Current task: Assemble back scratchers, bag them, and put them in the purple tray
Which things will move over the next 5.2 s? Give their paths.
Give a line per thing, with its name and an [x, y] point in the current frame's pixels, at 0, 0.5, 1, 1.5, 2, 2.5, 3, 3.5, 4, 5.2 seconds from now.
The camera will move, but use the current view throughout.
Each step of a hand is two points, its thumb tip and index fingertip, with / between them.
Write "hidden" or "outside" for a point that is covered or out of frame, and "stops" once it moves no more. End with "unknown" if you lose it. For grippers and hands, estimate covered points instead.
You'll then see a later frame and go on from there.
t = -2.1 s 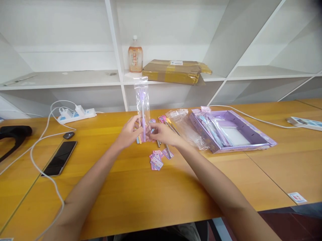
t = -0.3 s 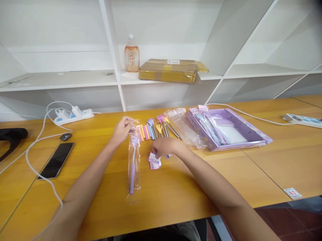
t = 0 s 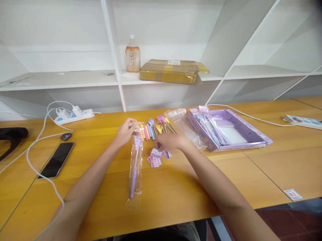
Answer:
purple back scratcher in clear bag: [135, 165] [138, 168] [138, 169] [138, 169] [138, 169] [138, 168] [139, 165] [137, 166] [140, 165] [143, 140]
pink label card: [156, 147] [147, 124] [147, 125] [146, 127] [144, 129] [146, 129] [147, 128] [146, 130] [147, 129] [129, 113]
left hand: [138, 124]/[137, 124] [142, 127]/[141, 126] [148, 133]/[143, 126] [147, 134]/[143, 126] [148, 133]/[144, 126] [147, 134]/[147, 125] [147, 134]/[150, 126] [147, 136]/[148, 117] [147, 134]/[146, 117] [137, 121]/[133, 115]
right hand: [162, 150]/[161, 152] [152, 125]/[152, 125] [152, 124]/[152, 124] [152, 126]/[149, 126] [149, 130]/[147, 128] [153, 125]/[153, 127] [154, 122]/[154, 125] [152, 121]/[156, 127] [148, 131]/[156, 134] [141, 143]/[147, 142]

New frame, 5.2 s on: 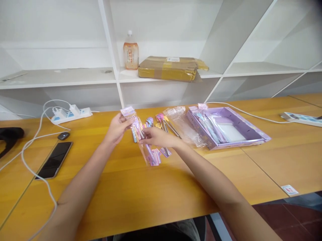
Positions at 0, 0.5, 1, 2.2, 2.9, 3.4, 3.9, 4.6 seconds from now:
purple back scratcher in clear bag: [142, 139] [213, 104] [211, 121] [207, 126] stops
pink label card: [128, 112] [209, 77] [197, 103] stops
light blue handle grip: [134, 135] [134, 135] [134, 135] [131, 131] [129, 128] [137, 124] stops
blue-clawed telescopic back scratcher: hidden hidden hidden hidden [173, 105] [183, 98] [170, 105] [171, 106]
left hand: [136, 119]/[132, 114] [121, 121]/[120, 119] [129, 129]/[128, 127] [132, 134]/[130, 129] [130, 130]/[130, 128] [139, 123]/[140, 125] [142, 125]/[143, 126] [141, 123]/[142, 124]
right hand: [140, 142]/[146, 140] [212, 107]/[210, 109] [214, 111]/[211, 110] [168, 124]/[170, 125] [176, 109]/[177, 112] [179, 96]/[176, 100] [170, 102]/[166, 107] [170, 102]/[165, 107]

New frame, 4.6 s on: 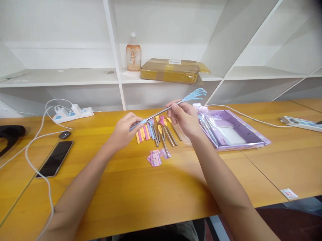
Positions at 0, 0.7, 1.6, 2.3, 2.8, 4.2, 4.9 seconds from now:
light blue handle grip: [139, 124] [142, 125] [142, 126] [143, 127] [147, 128] stops
blue-clawed telescopic back scratcher: [173, 107] [173, 107] [169, 110] [163, 114] [167, 116] [163, 123] [160, 125]
left hand: [142, 123]/[144, 125] [145, 125]/[146, 126] [144, 125]/[146, 126] [145, 126]/[147, 129] [150, 128]/[151, 130] [147, 129]/[146, 140] [147, 130]/[144, 140]
right hand: [172, 104]/[167, 108] [172, 104]/[164, 110] [165, 109]/[154, 117] [154, 118]/[140, 114] [156, 120]/[148, 130] [173, 111]/[148, 117] [169, 114]/[146, 120]

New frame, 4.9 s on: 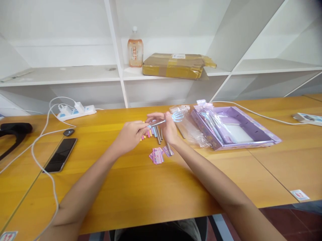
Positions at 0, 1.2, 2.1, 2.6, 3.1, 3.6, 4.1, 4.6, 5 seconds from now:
light blue handle grip: [148, 127] [132, 120] [94, 108] [93, 110] [91, 112] [129, 120] [134, 124] stops
blue-clawed telescopic back scratcher: [162, 122] [150, 116] [158, 102] [156, 103] [156, 104] [150, 115] [145, 123] stops
left hand: [149, 127]/[146, 137] [134, 121]/[134, 120] [96, 108]/[96, 108] [95, 111]/[96, 111] [88, 114]/[91, 116] [119, 125]/[123, 126] [123, 128]/[127, 131] stops
right hand: [171, 111]/[147, 117] [164, 112]/[160, 116] [218, 99]/[220, 101] [214, 100]/[215, 101] [215, 97]/[216, 100] [169, 110]/[167, 115] [153, 121]/[154, 126] [155, 120]/[155, 125] [159, 118]/[158, 124]

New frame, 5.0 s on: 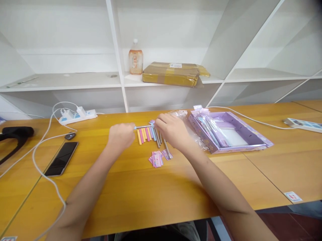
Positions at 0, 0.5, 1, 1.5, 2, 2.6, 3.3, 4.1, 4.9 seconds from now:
light blue handle grip: [134, 128] [90, 115] [80, 114] [87, 115] [92, 117] [134, 132] [136, 133] [128, 130] [110, 129]
blue-clawed telescopic back scratcher: [147, 126] [153, 109] [150, 107] [152, 108] [154, 109] [145, 130] [148, 132] [150, 127] [157, 124]
left hand: [126, 132]/[129, 133] [90, 117]/[91, 117] [79, 117]/[81, 116] [85, 118]/[87, 117] [88, 121]/[91, 118] [129, 136]/[130, 138] [130, 136]/[131, 138] [124, 134]/[126, 134] [108, 131]/[110, 132]
right hand: [159, 123]/[158, 128] [209, 101]/[208, 108] [212, 102]/[212, 100] [214, 104]/[212, 102] [217, 103]/[214, 103] [155, 129]/[154, 132] [151, 132]/[152, 131] [161, 126]/[162, 127] [199, 121]/[198, 120]

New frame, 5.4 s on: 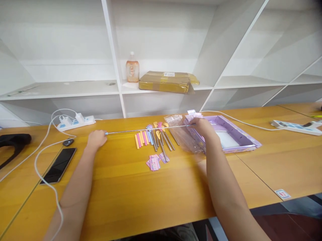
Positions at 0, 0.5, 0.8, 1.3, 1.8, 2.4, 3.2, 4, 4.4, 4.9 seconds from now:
light blue handle grip: [106, 134] [117, 135] [123, 135] [130, 135] [134, 137] [131, 133] [140, 138] [144, 135] [160, 132] [157, 141]
blue-clawed telescopic back scratcher: [151, 129] [150, 131] [150, 130] [147, 132] [147, 135] [137, 127] [146, 129] [148, 123] [164, 115] [147, 136]
empty clear plastic bag: hidden hidden hidden hidden [181, 130] [181, 132] [157, 114] [142, 115] [113, 113] [109, 112]
left hand: [104, 136]/[104, 137] [113, 138]/[114, 139] [119, 138]/[120, 140] [125, 139]/[127, 141] [133, 140]/[132, 143] [129, 137]/[132, 134] [149, 139]/[149, 142] [154, 140]/[152, 144] [134, 122]/[134, 125] [126, 117]/[126, 121]
right hand: [190, 126]/[188, 125] [180, 128]/[178, 128] [172, 127]/[171, 127] [159, 129]/[159, 132] [151, 135]/[152, 134] [185, 137]/[188, 131] [162, 131]/[166, 131] [144, 132]/[147, 134] [159, 120]/[158, 122] [157, 144]/[159, 145]

